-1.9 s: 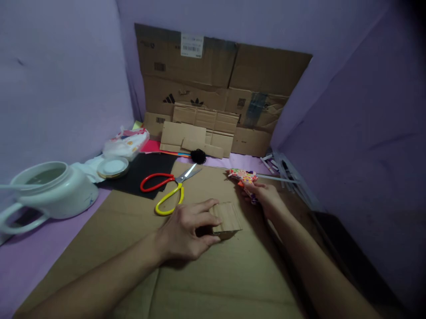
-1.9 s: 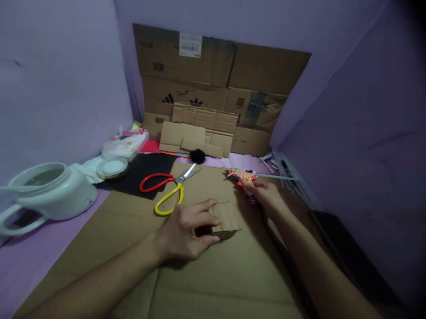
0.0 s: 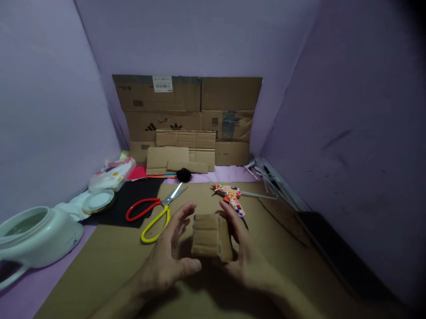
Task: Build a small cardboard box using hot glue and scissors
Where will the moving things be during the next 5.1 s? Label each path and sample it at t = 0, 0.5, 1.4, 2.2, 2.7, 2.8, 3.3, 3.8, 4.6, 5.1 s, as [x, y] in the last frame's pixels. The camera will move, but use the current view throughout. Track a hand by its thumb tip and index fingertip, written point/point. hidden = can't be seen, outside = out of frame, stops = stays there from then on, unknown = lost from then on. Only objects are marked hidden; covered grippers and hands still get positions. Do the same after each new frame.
small cardboard box: [211, 237] [210, 243] [209, 241] [202, 243] [196, 256] [195, 254] [191, 242] [186, 240] [197, 268] [182, 260]
floral hot glue gun: [230, 196] [230, 196] [230, 196] [230, 196] [229, 197] [227, 198] [241, 213] [231, 226] [213, 226] [245, 225]
left hand: [201, 263]/[191, 207] [201, 245]/[193, 213] [191, 226]/[199, 218] [198, 237]/[198, 223] [191, 243]/[193, 241] [190, 240]/[191, 243] [185, 230]/[184, 227] [183, 228]/[181, 224] [195, 250]/[193, 245] [178, 235]/[177, 240]
right hand: [211, 261]/[218, 205] [220, 256]/[213, 213] [207, 256]/[215, 210] [213, 240]/[217, 206] [231, 208]/[233, 210] [232, 206]/[234, 206] [234, 233]/[224, 222] [222, 246]/[223, 211] [202, 248]/[204, 229] [228, 244]/[222, 234]

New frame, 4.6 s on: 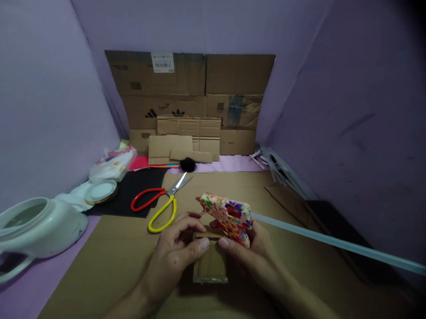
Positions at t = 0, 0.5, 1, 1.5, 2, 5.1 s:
small cardboard box: [210, 258] [194, 250] [251, 315] [249, 316] [209, 231] [218, 266]
floral hot glue gun: [228, 216] [264, 215] [245, 212] [252, 203] [247, 208] hidden
left hand: [209, 240]/[205, 235] [189, 225]/[188, 230] [194, 236]/[196, 228] outside/[239, 267] [200, 219]/[201, 216] [200, 242]/[203, 252]
right hand: [217, 238]/[215, 218] [246, 234]/[236, 223] [233, 231]/[229, 227] [242, 218]/[234, 215] [237, 225]/[229, 214] unknown

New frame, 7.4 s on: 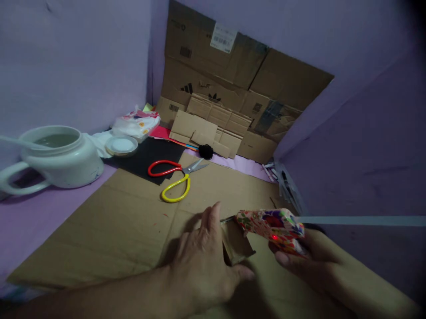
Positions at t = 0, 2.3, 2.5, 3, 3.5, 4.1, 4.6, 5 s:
floral hot glue gun: [273, 227] [269, 224] [268, 223] [274, 222] [275, 211] [277, 201] [245, 201] [246, 202]
left hand: [245, 271]/[220, 206] [223, 259]/[224, 237] [225, 258]/[224, 237] [228, 258]/[225, 233] [230, 259]/[225, 234] [229, 259]/[226, 234] [204, 256]/[204, 209] [212, 258]/[222, 214]
right hand: [268, 245]/[256, 228] [267, 242]/[259, 228] [267, 245]/[261, 235] [274, 248]/[265, 230] unknown

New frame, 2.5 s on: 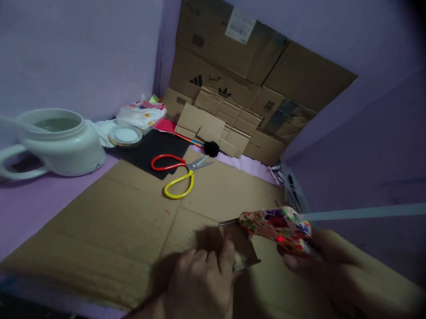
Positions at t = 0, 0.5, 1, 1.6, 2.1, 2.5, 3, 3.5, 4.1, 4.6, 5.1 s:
small cardboard box: [240, 245] [239, 245] [239, 244] [239, 244] [235, 246] [234, 244] [238, 237] [239, 241] [241, 223] [228, 235] [235, 229]
floral hot glue gun: [278, 229] [284, 228] [285, 217] [287, 205] [251, 203] stops
left hand: [228, 262]/[228, 240] [231, 263]/[229, 236] [235, 265]/[229, 236] [233, 264]/[231, 237] [204, 257]/[208, 208] [213, 261]/[227, 215] [228, 259]/[230, 210] [231, 268]/[230, 216] [214, 229]/[220, 188] [225, 222]/[226, 200] [231, 224]/[226, 197]

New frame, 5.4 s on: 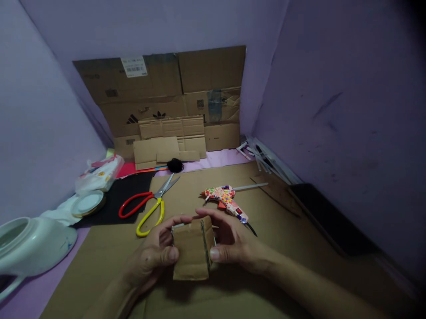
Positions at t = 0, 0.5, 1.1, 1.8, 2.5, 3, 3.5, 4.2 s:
small cardboard box: [192, 249] [193, 265] [193, 231] [174, 223] [172, 213] stops
floral hot glue gun: [222, 198] [222, 198] [222, 198] [219, 207] [214, 219] [212, 222] [214, 222] [217, 216]
left hand: [179, 252]/[189, 220] [183, 265]/[187, 208] [193, 245]/[197, 217] [180, 229]/[177, 203] [178, 222]/[161, 201] [175, 223]/[159, 201] [177, 223]/[161, 200] [176, 222]/[156, 201]
right hand: [214, 266]/[197, 215] [208, 289]/[184, 227] [192, 262]/[191, 220] unknown

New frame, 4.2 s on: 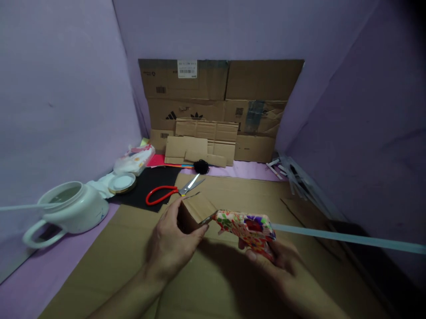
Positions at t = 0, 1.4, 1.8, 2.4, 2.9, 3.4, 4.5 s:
small cardboard box: [197, 213] [196, 211] [197, 212] [214, 226] [221, 236] [219, 238] [215, 231]
floral hot glue gun: [247, 229] [252, 222] [253, 215] [246, 205] [241, 206] stops
left hand: [200, 222]/[184, 196] [199, 221]/[184, 196] [203, 222]/[188, 196] [219, 246]/[216, 211] [224, 251]/[225, 222] [219, 253]/[224, 227] [213, 229]/[203, 205]
right hand: [243, 248]/[234, 236] [248, 239]/[246, 244] [250, 231]/[247, 230] [253, 210]/[257, 203] [225, 251]/[225, 215] [226, 254]/[224, 219] [235, 234]/[238, 210]

